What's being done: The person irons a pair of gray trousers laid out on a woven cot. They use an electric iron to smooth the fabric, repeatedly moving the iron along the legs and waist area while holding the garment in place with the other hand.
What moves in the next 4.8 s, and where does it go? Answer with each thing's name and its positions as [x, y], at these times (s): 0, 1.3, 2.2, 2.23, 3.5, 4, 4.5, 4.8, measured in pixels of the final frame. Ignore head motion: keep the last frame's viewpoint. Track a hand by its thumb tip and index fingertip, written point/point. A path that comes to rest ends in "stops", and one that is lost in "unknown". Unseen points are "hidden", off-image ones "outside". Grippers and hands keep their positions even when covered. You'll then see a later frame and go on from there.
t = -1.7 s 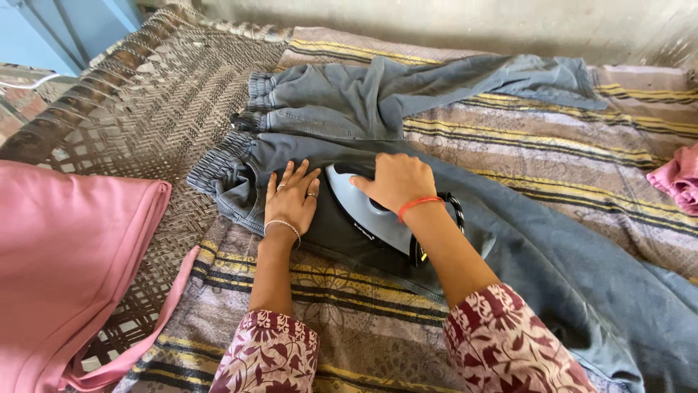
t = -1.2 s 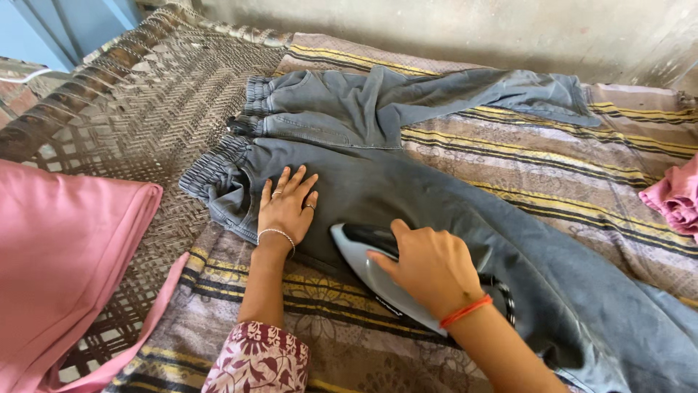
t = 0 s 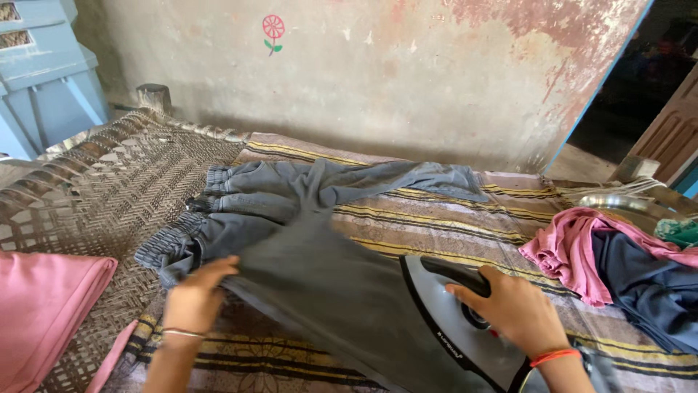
gray and black electric iron: [467, 319] [380, 321] [366, 296] [364, 294] [373, 286] [349, 256] [394, 299] [379, 300]
gray trousers: [322, 251] [303, 241] [303, 222] stops
left hand: [219, 290]/[230, 268] [252, 248]/[249, 236] [310, 268]/[308, 249] [311, 269]/[308, 248] [315, 243]/[309, 226] [312, 245]/[306, 228] [307, 268]/[302, 246] [306, 264]/[304, 246]
right hand: [449, 288]/[485, 293] [363, 309]/[387, 294] [348, 275]/[374, 266] [344, 271]/[370, 262] [355, 265]/[381, 258] [328, 234]/[353, 226] [376, 276]/[400, 268] [360, 278]/[385, 268]

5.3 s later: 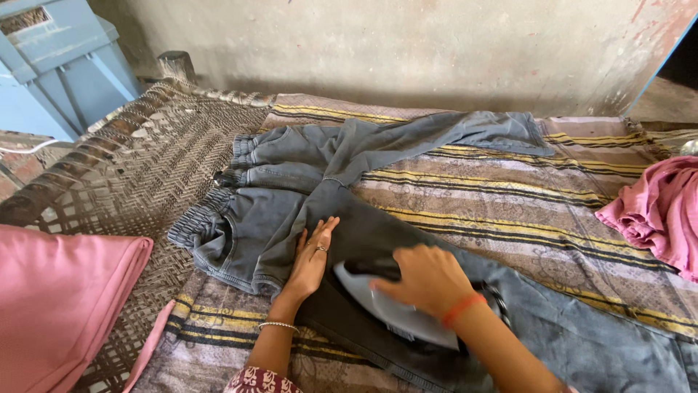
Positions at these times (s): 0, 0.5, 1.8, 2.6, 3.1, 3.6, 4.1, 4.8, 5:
gray and black electric iron: [395, 303] [374, 324] [559, 351] [613, 363] outside [497, 380] [594, 385] [506, 343] [502, 380]
left hand: [327, 233]/[338, 219] [332, 240]/[343, 227] [405, 281]/[395, 247] [405, 281]/[396, 247] [406, 280]/[396, 247] [400, 275]/[395, 245] stops
right hand: [374, 287]/[409, 274] [351, 306]/[383, 288] [533, 321]/[571, 308] [589, 337]/[636, 333] outside/[652, 392] [473, 380]/[509, 353] [566, 365]/[606, 344] [479, 325]/[513, 306] [483, 373]/[520, 356]

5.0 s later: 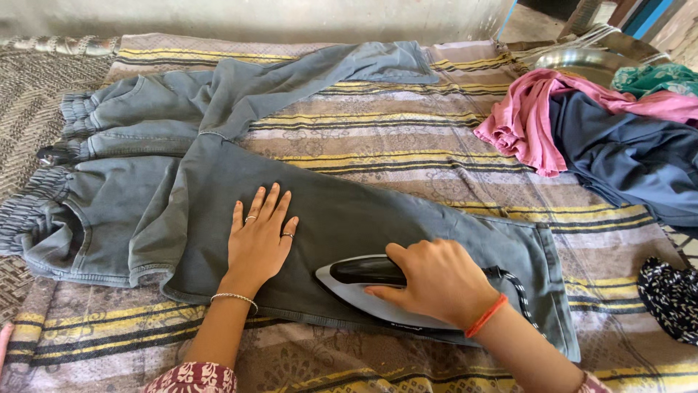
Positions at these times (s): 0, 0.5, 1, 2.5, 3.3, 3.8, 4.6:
gray and black electric iron: [387, 293] [427, 247] [442, 240] [469, 300] [459, 294] [664, 194] [648, 248]
left hand: [295, 222]/[286, 193] [294, 219]/[286, 191] [303, 220]/[289, 192] [352, 230]/[345, 201] stops
right hand: [370, 292]/[402, 268] [405, 224]/[438, 211] [423, 218]/[458, 211] [452, 297]/[465, 254] [441, 295]/[460, 258] [690, 208]/[687, 209] [673, 263]/[668, 258]

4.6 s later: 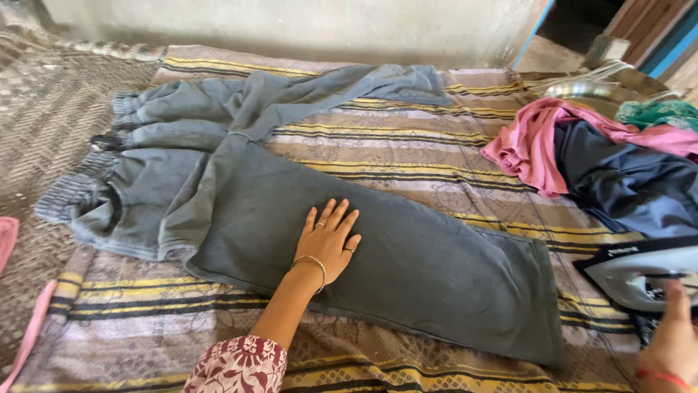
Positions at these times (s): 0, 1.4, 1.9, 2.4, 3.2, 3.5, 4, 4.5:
gray trousers: [260, 183] [204, 269] [224, 244] [225, 227] [259, 210] [266, 195] [289, 204] [259, 211]
left hand: [358, 237]/[355, 212] outside [133, 206]/[127, 176] [164, 165]/[168, 152] [269, 144]/[255, 131] [271, 121]/[267, 112] [312, 137]/[307, 123] [278, 262]/[291, 242]
right hand: [672, 292]/[669, 288] [483, 280]/[476, 256] [419, 207]/[410, 198] [377, 123]/[380, 126] [438, 126]/[449, 112] [446, 109]/[458, 99] [480, 145]/[495, 130] [461, 167]/[459, 156]

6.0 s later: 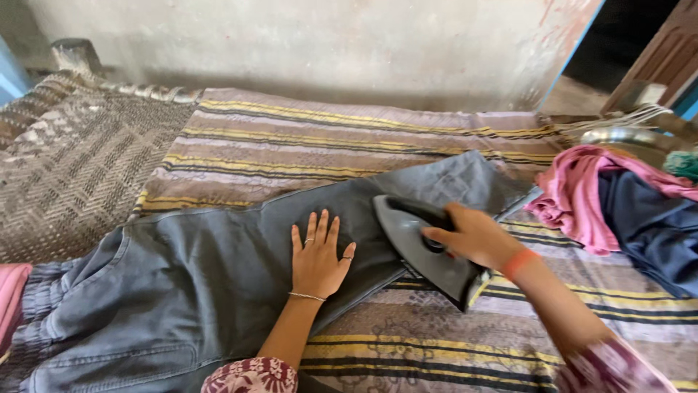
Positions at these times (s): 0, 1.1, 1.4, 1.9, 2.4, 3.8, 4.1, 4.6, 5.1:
gray and black electric iron: [430, 247] [418, 214] [413, 216] [379, 216] [370, 248] [381, 241] [381, 223] [404, 230] [402, 213]
left hand: [352, 246]/[334, 217] [344, 243]/[325, 216] [342, 246]/[323, 219] [339, 242]/[320, 215] [324, 230]/[313, 211] [326, 235]/[312, 212] [324, 234]/[310, 211] [346, 224]/[327, 198] [367, 230]/[351, 205]
right hand: [427, 232]/[446, 231] [407, 188]/[435, 188] [396, 190]/[422, 192] [361, 190]/[389, 187] [354, 222]/[385, 217] [363, 216]/[393, 210] [367, 198]/[395, 196] [389, 203]/[418, 199] [387, 188]/[413, 185]

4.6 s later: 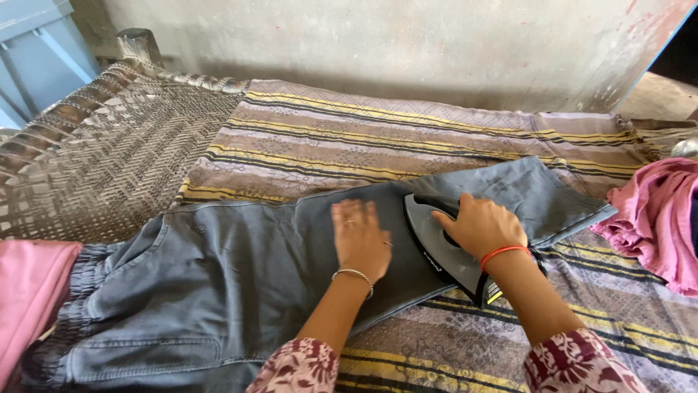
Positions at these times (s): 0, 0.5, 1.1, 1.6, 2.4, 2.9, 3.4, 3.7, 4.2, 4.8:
gray and black electric iron: [449, 246] [448, 225] [473, 218] [493, 222] [468, 215] [487, 243] [488, 229] [537, 253] [489, 249] [459, 249]
gray trousers: [292, 267] [292, 267] [292, 267] [292, 267] [292, 267] [292, 267] [301, 272] [272, 272] [305, 280] [283, 295]
left hand: [385, 233]/[367, 204] [407, 241]/[391, 212] [407, 242]/[392, 213] [406, 241]/[391, 213] [405, 241]/[391, 214] [408, 238]/[394, 211] [404, 295]/[416, 277] [348, 328]/[350, 313] [323, 222]/[309, 209] [358, 285]/[350, 251]
right hand: [435, 215]/[467, 212] [433, 197]/[462, 195] [460, 190]/[488, 191] [481, 191]/[510, 195] [451, 188]/[477, 192] [473, 215]/[503, 221] [479, 199]/[510, 208] [525, 218]/[560, 230] [475, 218]/[509, 220] [441, 231]/[463, 220]

